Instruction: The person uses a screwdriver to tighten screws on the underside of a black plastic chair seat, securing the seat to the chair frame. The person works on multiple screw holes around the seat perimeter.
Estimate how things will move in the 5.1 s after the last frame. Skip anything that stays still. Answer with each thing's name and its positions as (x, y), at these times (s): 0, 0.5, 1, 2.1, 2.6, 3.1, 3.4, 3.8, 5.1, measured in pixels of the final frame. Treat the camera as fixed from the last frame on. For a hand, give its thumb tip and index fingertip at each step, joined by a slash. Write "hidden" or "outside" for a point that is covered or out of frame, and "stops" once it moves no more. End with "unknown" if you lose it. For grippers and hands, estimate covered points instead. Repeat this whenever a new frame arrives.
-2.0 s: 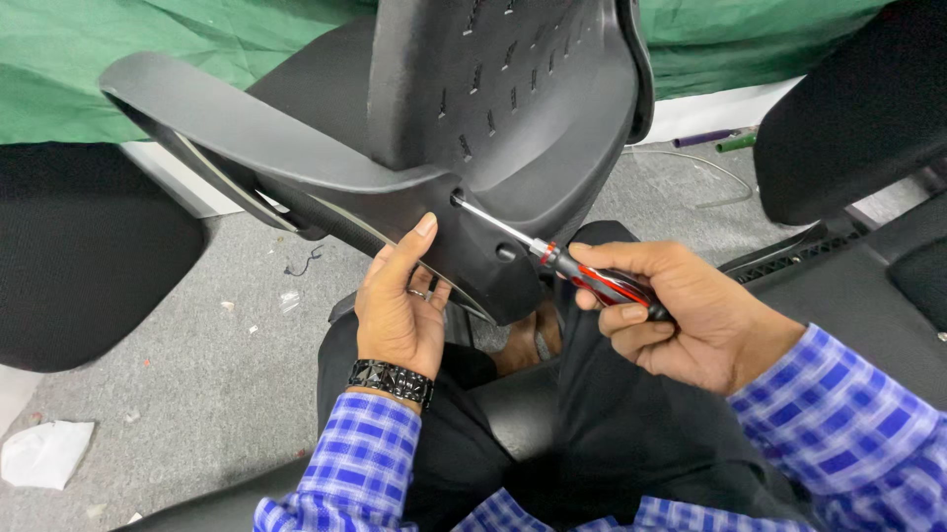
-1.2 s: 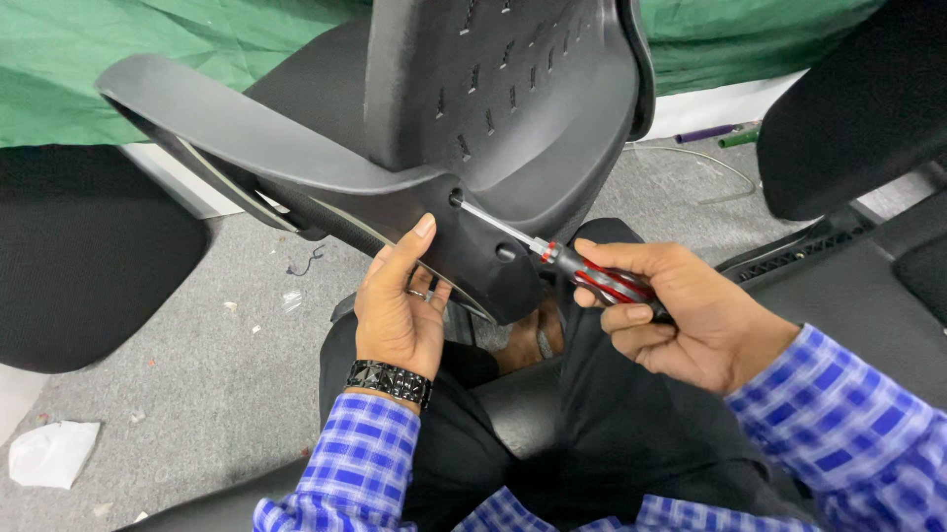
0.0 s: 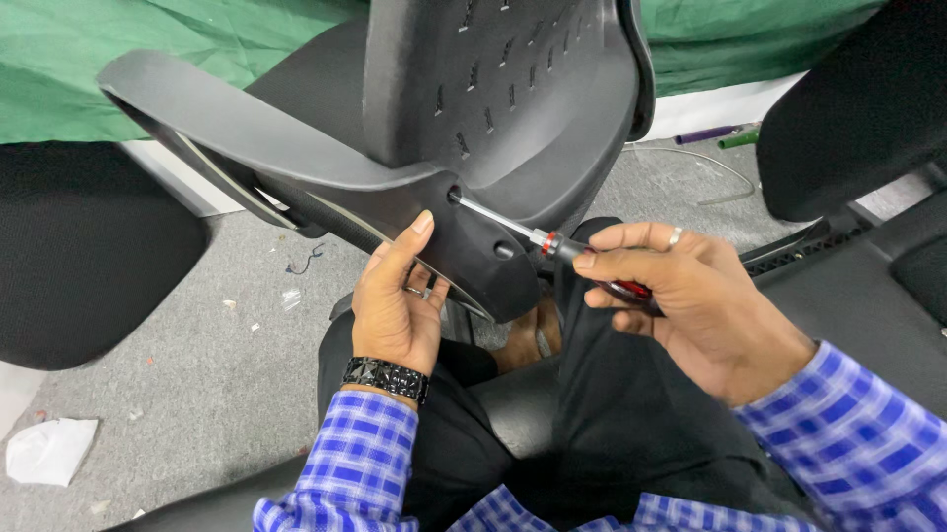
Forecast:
red and black screwdriver: (564, 250) (566, 252) (555, 249) (557, 257) (559, 258) (556, 261) (564, 266) (550, 261) (545, 264)
left hand: (419, 224)/(415, 228) (417, 226)/(414, 227) (417, 225)/(413, 227) (416, 230)/(415, 235) (304, 199)/(408, 194) (323, 194)/(393, 169) (320, 194)/(393, 168) (314, 193)/(390, 170) (305, 197)/(380, 175)
right hand: (600, 258)/(599, 253) (596, 238)/(591, 267) (573, 260)/(574, 253) (557, 285)/(560, 273) (556, 277)/(570, 247) (577, 253)/(587, 278) (584, 246)/(587, 277) (559, 280)/(571, 251) (569, 246)/(569, 280)

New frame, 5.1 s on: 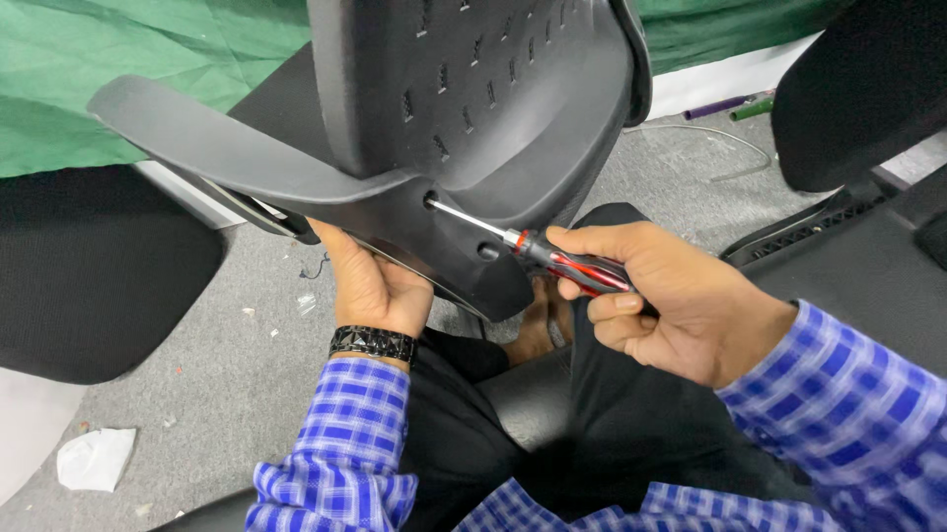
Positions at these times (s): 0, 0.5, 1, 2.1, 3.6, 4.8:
red and black screwdriver: (539, 251) (528, 252) (533, 253) (532, 254) (527, 244) (497, 251)
left hand: (304, 203)/(377, 177) (298, 200)/(380, 177) (298, 204)/(372, 178) (291, 200)/(365, 172) (307, 189)/(371, 169) (302, 178)/(399, 188)
right hand: (560, 232)/(565, 266) (534, 273)/(537, 242) (545, 225)/(558, 264) (533, 225)/(544, 273) (537, 257)/(545, 236) (494, 249)/(511, 240)

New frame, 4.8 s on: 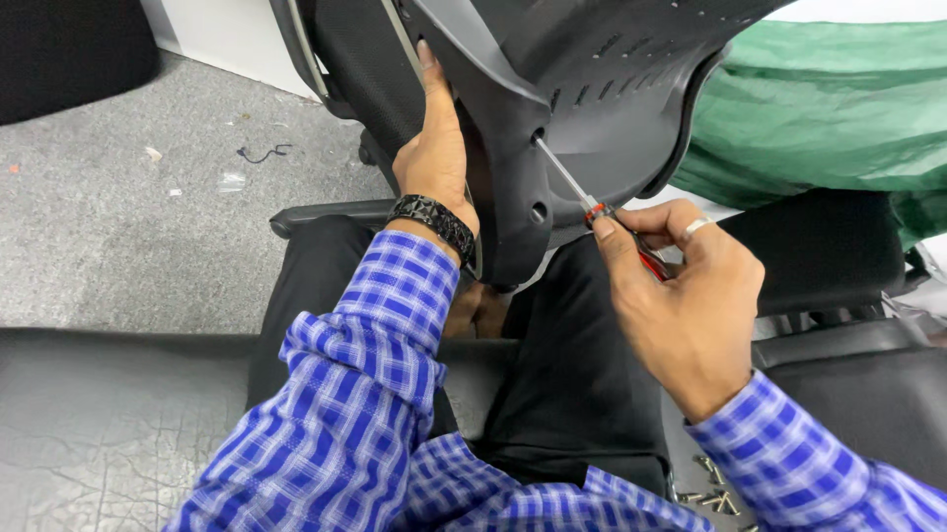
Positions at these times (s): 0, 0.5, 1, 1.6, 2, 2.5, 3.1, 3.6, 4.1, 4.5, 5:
red and black screwdriver: (601, 219) (607, 216) (605, 203) (605, 216) (599, 204) (594, 200) (589, 205) (604, 215) (589, 216) (583, 227) (664, 243)
black office chair: (556, 98) (553, 96) (557, 91) (554, 90) (547, 85) (538, 90) (526, 87) (529, 100) (530, 104) (536, 105) (554, 99)
left hand: (434, 56)/(476, 125) (423, 48)/(451, 112) (428, 47)/(455, 103) (423, 44)/(457, 104) (410, 31)/(435, 98) (398, 26)/(453, 69) (382, 24)/(433, 59) (384, 38)/(433, 80) (390, 47)/(417, 105) (404, 41)/(432, 84) (546, 167)/(414, 84)
right hand: (604, 215)/(616, 216) (630, 195)/(602, 219) (606, 206)/(625, 205) (629, 206)/(608, 220) (598, 222)/(612, 199) (599, 220)/(601, 216) (603, 210)/(591, 227) (616, 194)/(591, 214) (602, 213)/(585, 235) (609, 208)/(587, 248) (659, 253)/(670, 277)

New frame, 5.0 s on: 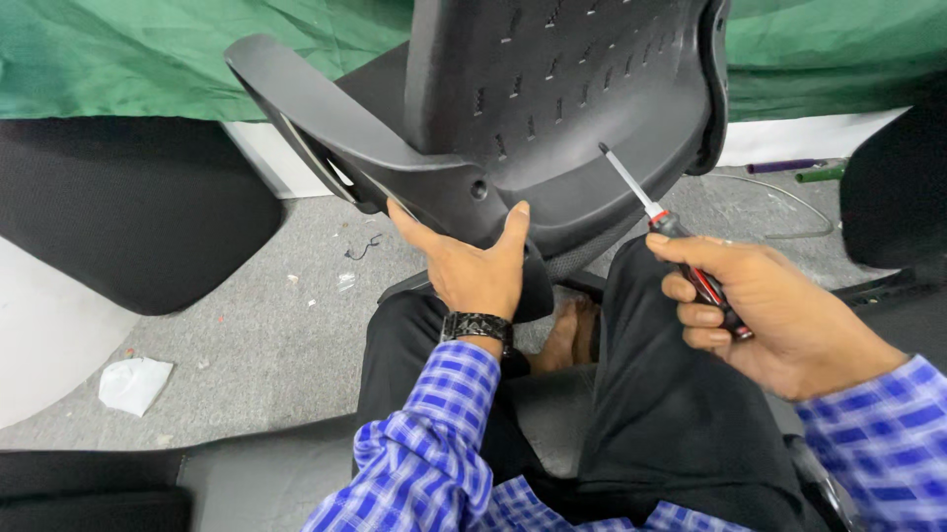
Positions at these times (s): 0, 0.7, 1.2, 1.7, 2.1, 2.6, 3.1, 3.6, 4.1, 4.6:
red and black screwdriver: (673, 236) (877, 95) (798, 102) (792, 100) (801, 102) (843, 27) (836, 29) (797, 181) (780, 225) (843, 293)
black office chair: (503, 145) (494, 134) (500, 138) (497, 135) (500, 135) (505, 125) (507, 125) (492, 125) (497, 133) (482, 132)
left hand: (523, 205)/(379, 190) (414, 203)/(349, 162) (337, 204)/(321, 175) (328, 189)/(310, 170) (332, 188)/(317, 168) (340, 180)/(325, 163) (340, 187)/(325, 172) (356, 191)/(338, 178) (400, 203)/(364, 198) (449, 195)/(380, 211)
right hand: (670, 248)/(696, 270) (823, 93)/(802, 122) (755, 94)/(739, 103) (733, 107)/(723, 109) (739, 104)/(740, 124) (744, 97)/(813, 93) (730, 102)/(804, 86) (740, 196)/(796, 211) (728, 239)/(756, 250) (802, 314)/(820, 326)

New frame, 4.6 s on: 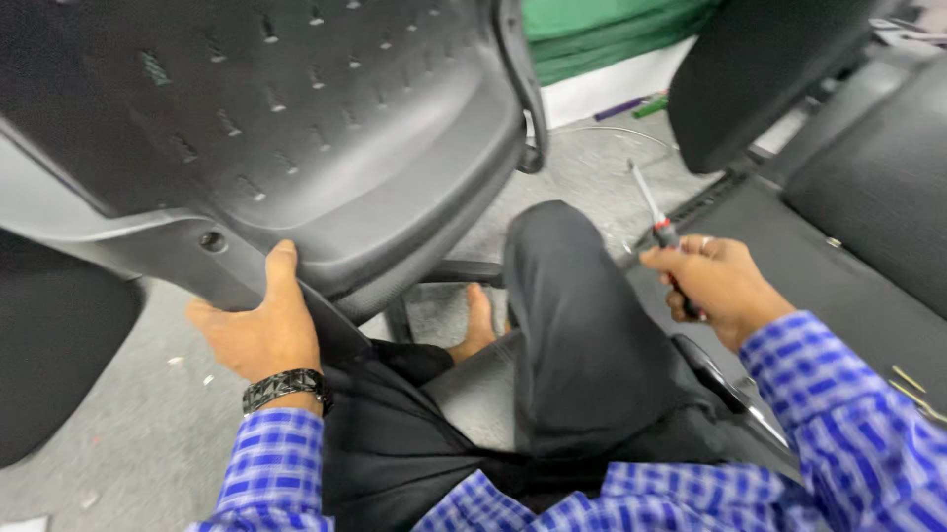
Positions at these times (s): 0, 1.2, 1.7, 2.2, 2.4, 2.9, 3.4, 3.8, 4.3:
red and black screwdriver: (667, 239) (742, 462) (735, 455) (735, 455) (735, 455) (735, 455) hidden hidden hidden
black office chair: (303, 170) (318, 170) (319, 172) (317, 176) (325, 171) (337, 177) (339, 181) (330, 187) (329, 180)
silver screw: hidden hidden (762, 347) (731, 303) (718, 284) (685, 190) (526, 258) (355, 260) (375, 290)
left hand: (284, 246)/(217, 281) (326, 238)/(269, 268) (328, 239)/(278, 262) (336, 242)/(287, 271) (346, 242)/(299, 264) (321, 245)/(310, 253) (262, 250)/(297, 241) (254, 246)/(314, 240) (322, 246)/(328, 262)
right hand: (651, 261)/(668, 268) (719, 424)/(743, 431) (754, 360)/(754, 335) (735, 321)/(750, 317) (725, 276)/(724, 275) (703, 196)/(693, 194) (558, 272)/(541, 264) (369, 270)/(367, 257) (372, 304)/(378, 286)

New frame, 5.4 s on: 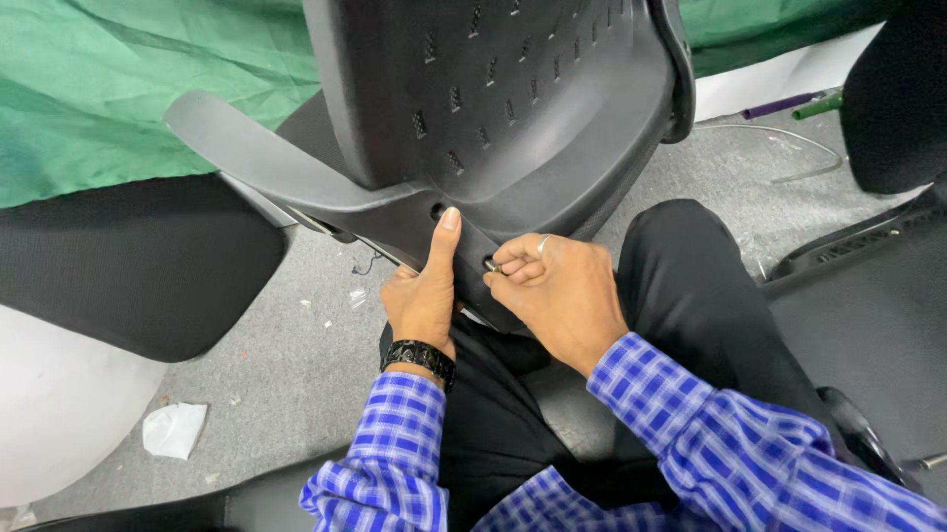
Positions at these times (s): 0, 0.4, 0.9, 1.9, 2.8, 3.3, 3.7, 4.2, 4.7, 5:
right hand: (491, 278)/(503, 259) (490, 270)/(495, 256) (502, 266)/(497, 258) (499, 268)/(492, 262) (499, 260)/(499, 253) (500, 261)/(494, 260) (497, 266)/(496, 256) (493, 272)/(498, 265) (495, 271)/(485, 259) (501, 272)/(490, 264)

